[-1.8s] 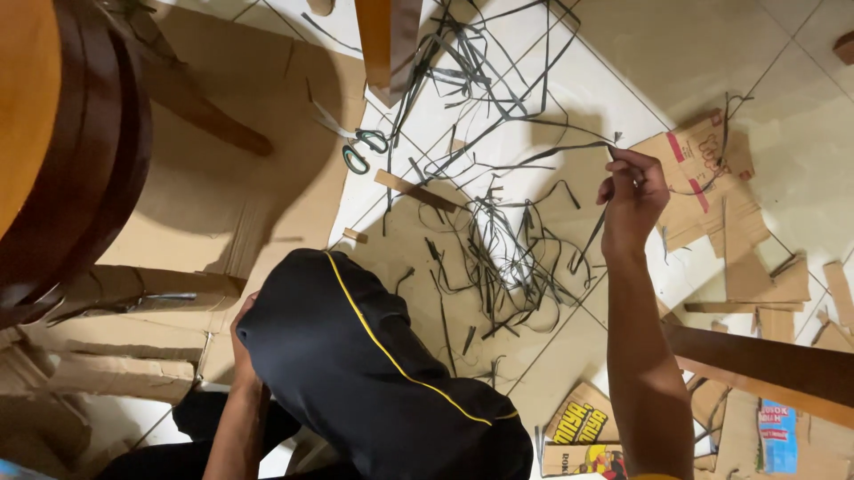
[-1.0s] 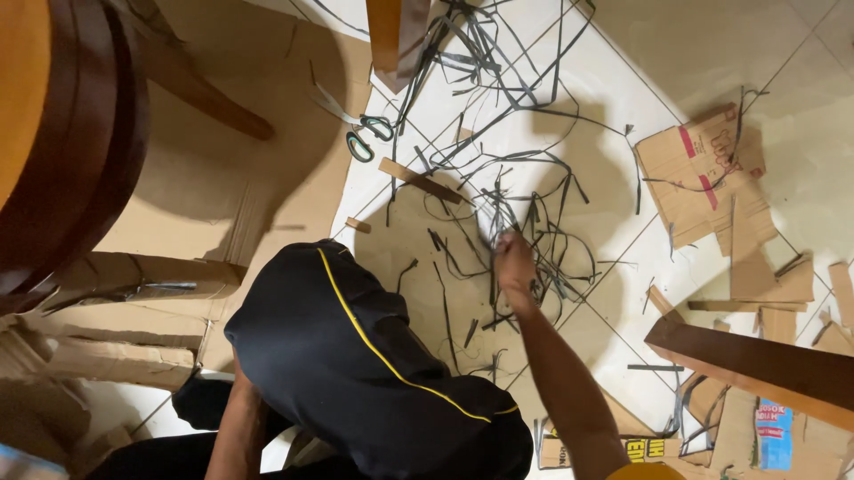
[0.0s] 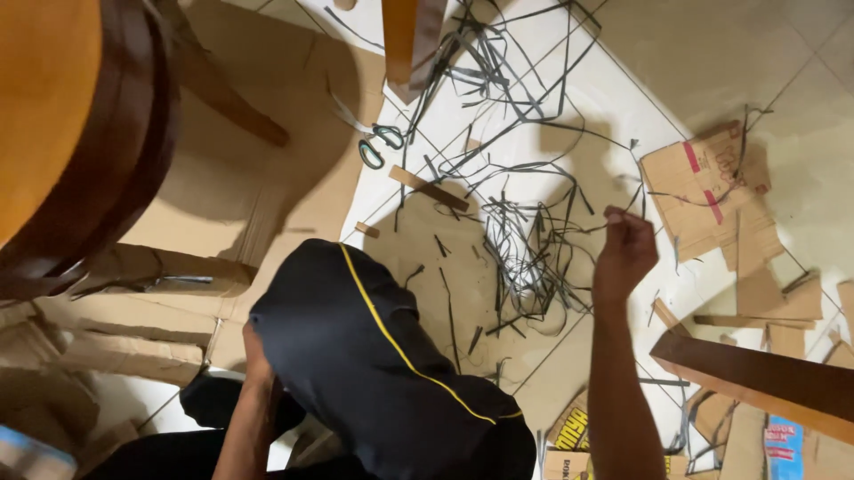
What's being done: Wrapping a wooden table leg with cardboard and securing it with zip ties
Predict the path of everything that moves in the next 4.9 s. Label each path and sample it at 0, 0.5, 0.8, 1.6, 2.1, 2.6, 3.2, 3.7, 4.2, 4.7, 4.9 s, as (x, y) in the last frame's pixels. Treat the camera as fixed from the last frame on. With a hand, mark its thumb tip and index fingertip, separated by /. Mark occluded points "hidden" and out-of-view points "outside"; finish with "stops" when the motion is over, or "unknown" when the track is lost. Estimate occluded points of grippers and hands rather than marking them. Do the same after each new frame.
short grey plastic tie strip: (603, 224) (613, 222) (584, 212) (286, 380) (214, 304) (135, 313) (167, 329) (194, 338) (200, 348) (194, 366) (193, 376)
left hand: (285, 316)/(288, 303) (269, 326)/(280, 321) (258, 319)/(266, 318) (206, 350)/(205, 349) (164, 319)/(125, 315) (155, 321)/(127, 308) (137, 344)/(147, 335) (144, 361)/(157, 352) (160, 372)/(179, 369) (174, 381)/(190, 368) (177, 389)/(186, 374)
right hand: (614, 212)/(618, 213) (636, 210)/(638, 225) (620, 202)/(615, 200) (274, 356)/(267, 359) (192, 290)/(188, 287) (153, 322)/(163, 297) (178, 313)/(197, 300) (217, 320)/(213, 325) (223, 321)/(220, 307) (210, 334)/(197, 342) (170, 357)/(177, 360)

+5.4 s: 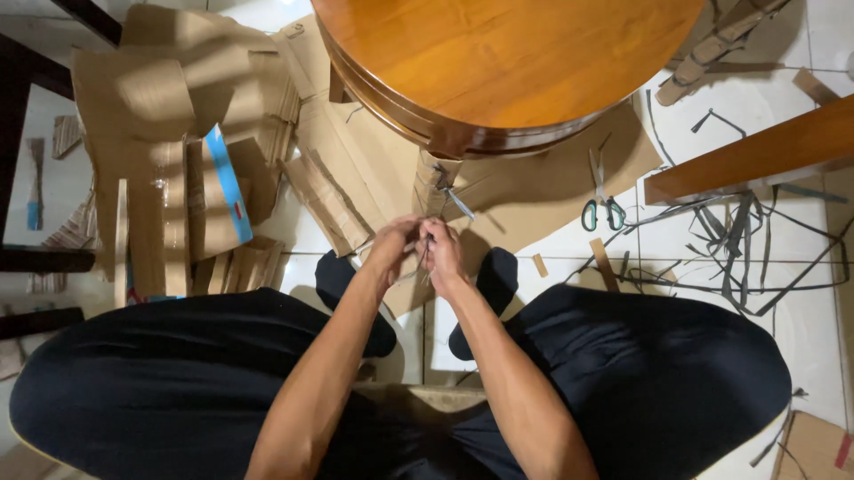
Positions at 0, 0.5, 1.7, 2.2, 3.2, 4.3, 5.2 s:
short grey plastic tie strip: (422, 243) (435, 221) (430, 217) (438, 220) (430, 224) (439, 203) (448, 189)
left hand: (415, 218)/(423, 216) (435, 204)/(439, 203) (419, 202)/(427, 212) (431, 208)/(434, 215) (433, 223)/(435, 219) (412, 195)/(414, 204) (437, 198)/(428, 199)
right hand: (427, 222)/(423, 235) (443, 220)/(439, 228) (441, 238)/(432, 250) (451, 223)/(444, 227) (435, 218)/(442, 213) (488, 189)/(491, 190) (483, 194)/(490, 179)

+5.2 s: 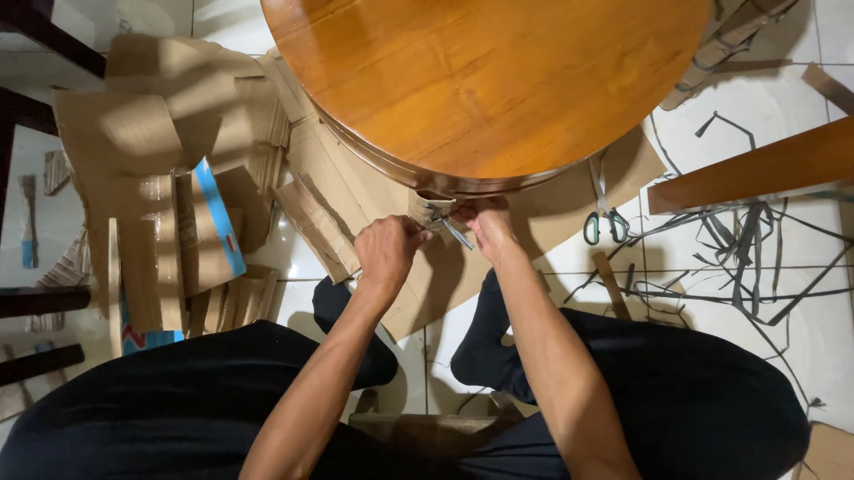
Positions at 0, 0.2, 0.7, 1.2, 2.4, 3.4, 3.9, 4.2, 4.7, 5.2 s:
short grey plastic tie strip: (438, 223) (434, 230) (429, 238) (426, 240) (425, 237) (424, 238) (431, 234) (450, 219) stops
left hand: (425, 239)/(416, 239) (421, 239)/(419, 238) (420, 237)/(416, 243) (421, 233)/(420, 233) (424, 238)/(423, 237) (404, 242)/(404, 241) (404, 246)/(393, 236) (399, 252)/(382, 227) (433, 231)/(406, 185) (413, 242)/(388, 214)
right hand: (475, 222)/(482, 204) (482, 222)/(491, 215) (446, 242)/(444, 244) (425, 251)/(419, 257) (431, 243)/(428, 242) (447, 234)/(441, 235) (484, 218)/(488, 220) (458, 250)/(458, 244) (418, 251)/(427, 243) (456, 257)/(464, 252)

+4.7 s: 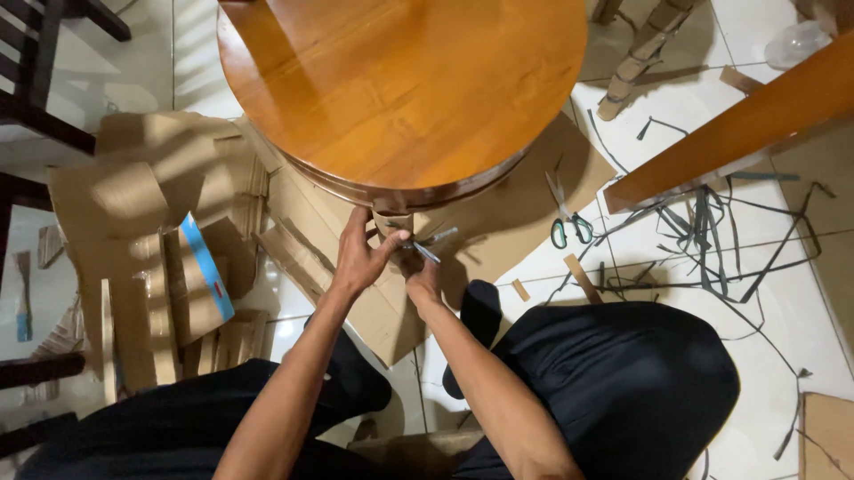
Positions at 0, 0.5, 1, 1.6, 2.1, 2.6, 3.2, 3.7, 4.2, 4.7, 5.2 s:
short grey plastic tie strip: hidden hidden hidden hidden hidden (652, 391) (674, 431) (756, 454) (431, 329) (444, 255) (403, 233)
left hand: (406, 234)/(378, 195) (391, 247)/(365, 224) (488, 268)/(497, 254) (517, 285)/(511, 265) (471, 281)/(482, 262) (481, 274)/(498, 254) (525, 289)/(533, 267) (593, 367)/(638, 315) (436, 287)/(414, 295) (388, 262)/(380, 233) (401, 242)/(392, 221)
right hand: (402, 260)/(410, 252) (436, 260)/(444, 255) outside (644, 350)/(655, 331) (623, 331)/(649, 329) (643, 399)/(645, 391) (680, 437)/(677, 430) (769, 477)/(777, 476) (462, 371)/(443, 375) (442, 263)/(444, 260) (415, 243)/(418, 254)

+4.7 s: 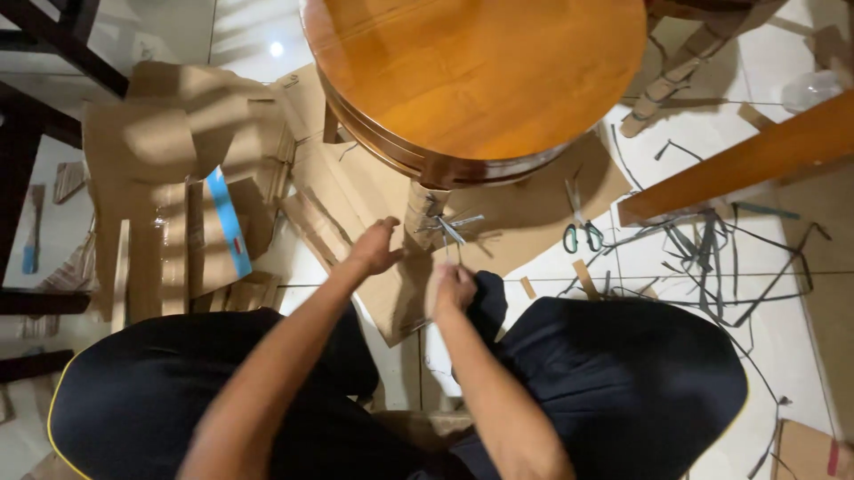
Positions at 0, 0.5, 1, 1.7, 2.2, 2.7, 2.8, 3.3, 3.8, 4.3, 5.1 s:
short grey plastic tie strip: (454, 256) (419, 228) (410, 217) (415, 255) (418, 256) (415, 255) (420, 258) (423, 256) (426, 245) stops
left hand: (403, 254)/(397, 225) (418, 236)/(411, 215) (400, 216)/(410, 210) (406, 243)/(407, 245) (419, 258)/(419, 259) (419, 266)/(421, 263) (421, 266)/(425, 262) (419, 255)/(424, 250) (422, 241)/(425, 243) (425, 246)/(425, 239) (408, 240)/(407, 254)
right hand: (451, 263)/(453, 261) (429, 240)/(429, 251) (412, 231)/(417, 240) (436, 247)/(431, 251) (424, 247)/(423, 244) (418, 248)/(417, 249) (420, 248)/(419, 246) (433, 256)/(423, 247) (434, 245)/(431, 246) (429, 245)/(425, 243) (448, 240)/(446, 243)

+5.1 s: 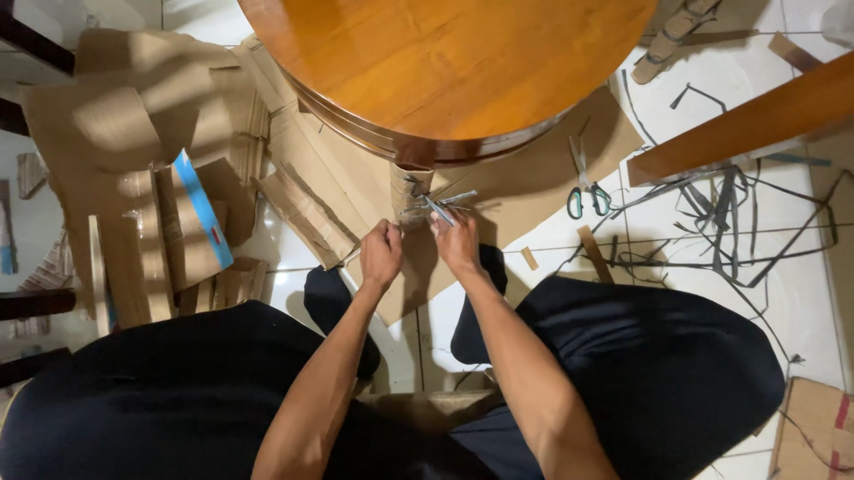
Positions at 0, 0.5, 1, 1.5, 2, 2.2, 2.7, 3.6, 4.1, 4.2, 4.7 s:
left hand: (395, 226)/(396, 240) (390, 221)/(389, 238) (390, 227)/(386, 218) (408, 228)/(408, 227) (410, 222)/(409, 223) (409, 221)/(408, 219) (411, 222)/(407, 221) (402, 227)/(402, 225) (400, 232)/(400, 233) (404, 230)/(407, 231) (415, 219)/(415, 220)
right hand: (440, 222)/(438, 226) (443, 218)/(441, 225) (448, 219)/(441, 227) (446, 218)/(444, 221) (427, 231)/(422, 232) (417, 233)/(417, 235) (417, 221)/(421, 217) (428, 225)/(420, 224) (431, 221)/(432, 220) (433, 219)/(432, 220) (424, 226)/(420, 226)

